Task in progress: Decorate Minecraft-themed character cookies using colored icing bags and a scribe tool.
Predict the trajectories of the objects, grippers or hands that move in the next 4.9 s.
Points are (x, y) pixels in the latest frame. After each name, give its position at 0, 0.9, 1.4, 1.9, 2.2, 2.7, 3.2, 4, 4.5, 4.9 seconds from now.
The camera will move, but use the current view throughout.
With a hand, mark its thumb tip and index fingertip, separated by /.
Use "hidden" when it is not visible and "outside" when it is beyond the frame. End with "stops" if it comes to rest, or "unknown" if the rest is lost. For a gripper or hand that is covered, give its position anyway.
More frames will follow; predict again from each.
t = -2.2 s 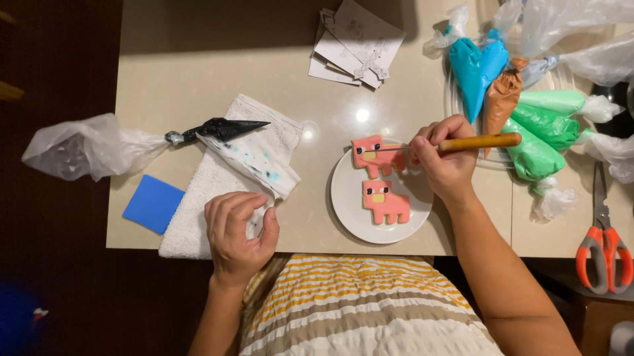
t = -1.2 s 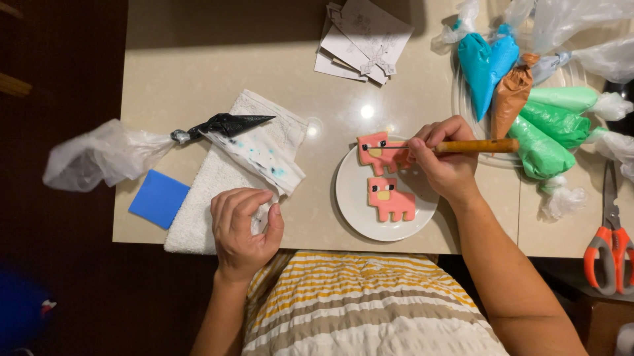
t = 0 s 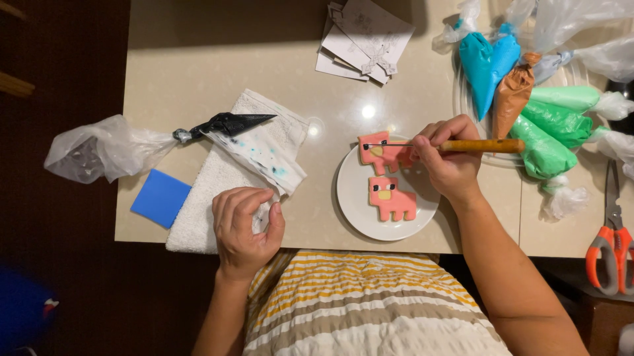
scribe tool with wooden handle: (452, 145) (467, 140) (468, 140) (497, 158) (466, 178) (460, 180) (458, 180) (482, 173) (475, 175) (475, 174)
right hand: (419, 138)/(441, 139) (437, 126)/(456, 131) (438, 126)/(457, 133) (462, 149)/(484, 150) (432, 169)/(455, 172) (425, 171)/(447, 174) (423, 172)/(445, 175) (452, 160)/(473, 165) (444, 163)/(466, 167) (444, 163)/(465, 167)

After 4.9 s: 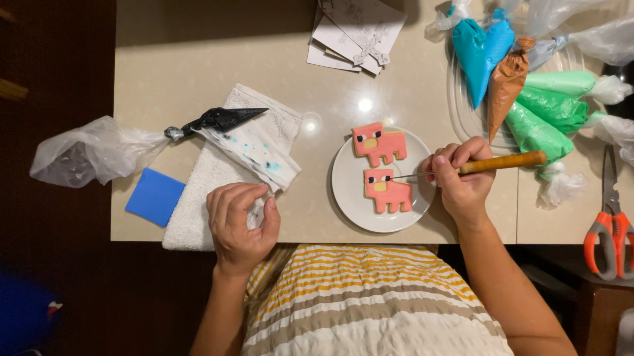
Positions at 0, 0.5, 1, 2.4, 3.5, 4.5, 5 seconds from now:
scribe tool with wooden handle: (470, 168) (468, 168) (464, 168) (451, 169) stops
right hand: (438, 158)/(459, 161) (438, 158)/(460, 161) (433, 160)/(454, 163) (416, 161)/(438, 165) stops

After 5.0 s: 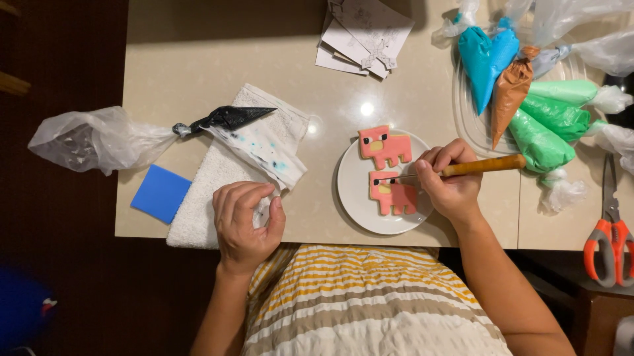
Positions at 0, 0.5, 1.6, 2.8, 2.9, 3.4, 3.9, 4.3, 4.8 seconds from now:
scribe tool with wooden handle: (453, 170) (456, 169) (457, 169) (306, 212) (304, 212) (317, 232) (254, 191) (243, 182) (240, 178)
icing-stained white paper napkin: (265, 151) (265, 151) (265, 151) (277, 139) (281, 137) (282, 150) stops
left hand: (275, 195)/(267, 187) (275, 195)/(268, 186) (275, 195)/(268, 187) (287, 171)/(287, 151) (288, 170)/(291, 153) (276, 188)/(267, 164) (262, 228)/(249, 191) (244, 202)/(232, 175) (193, 117)/(213, 84)
right hand: (421, 162)/(442, 166) (423, 162)/(444, 165) (426, 160)/(447, 163) (301, 201)/(298, 190) (301, 201)/(298, 189) (311, 219)/(319, 219) (277, 223)/(267, 196) (456, 168)/(464, 162) (621, 176)/(630, 180)

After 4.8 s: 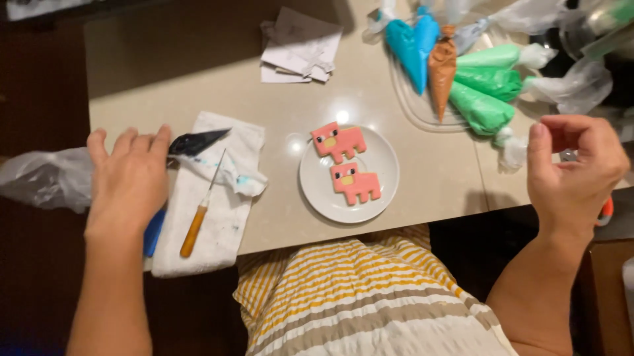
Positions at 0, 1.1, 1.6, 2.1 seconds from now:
brown icing piping bag: (442, 67) (568, 84) (494, 122) (473, 109)
small white plate: (349, 173) (349, 173) (346, 172) (341, 150)
left hand: (148, 158)/(164, 126) (297, 225)/(300, 208) (320, 218)/(318, 208) (320, 204)/(317, 191)
right hand: (538, 129)/(545, 130) (616, 36)/(581, 51) (601, 63)/(538, 111) (575, 55)/(517, 98)

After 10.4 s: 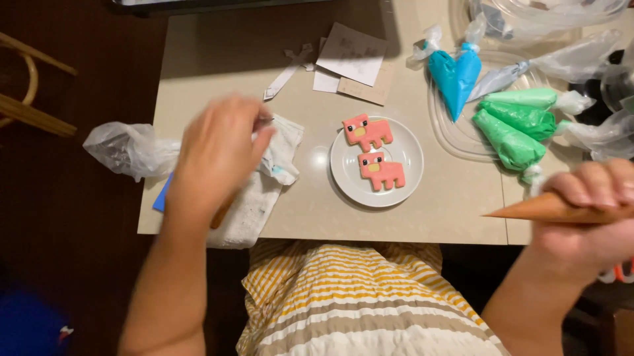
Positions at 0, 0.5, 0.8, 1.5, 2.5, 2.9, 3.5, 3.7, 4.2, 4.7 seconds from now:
brown icing piping bag: hidden (340, 142) (318, 152) (309, 161) (433, 119) (244, 150) (242, 164) stops
icing-stained white paper napkin: (277, 166) (267, 154) (261, 153) (261, 151) (280, 162) stops
left hand: (274, 131)/(266, 118) (286, 181)/(272, 174) (285, 178)/(272, 175) (279, 180)/(274, 180) (293, 197)/(280, 191) (265, 214)/(245, 219) (266, 208)/(264, 207) (292, 212)/(290, 207) (317, 204)/(312, 192) (316, 199)/(309, 182)

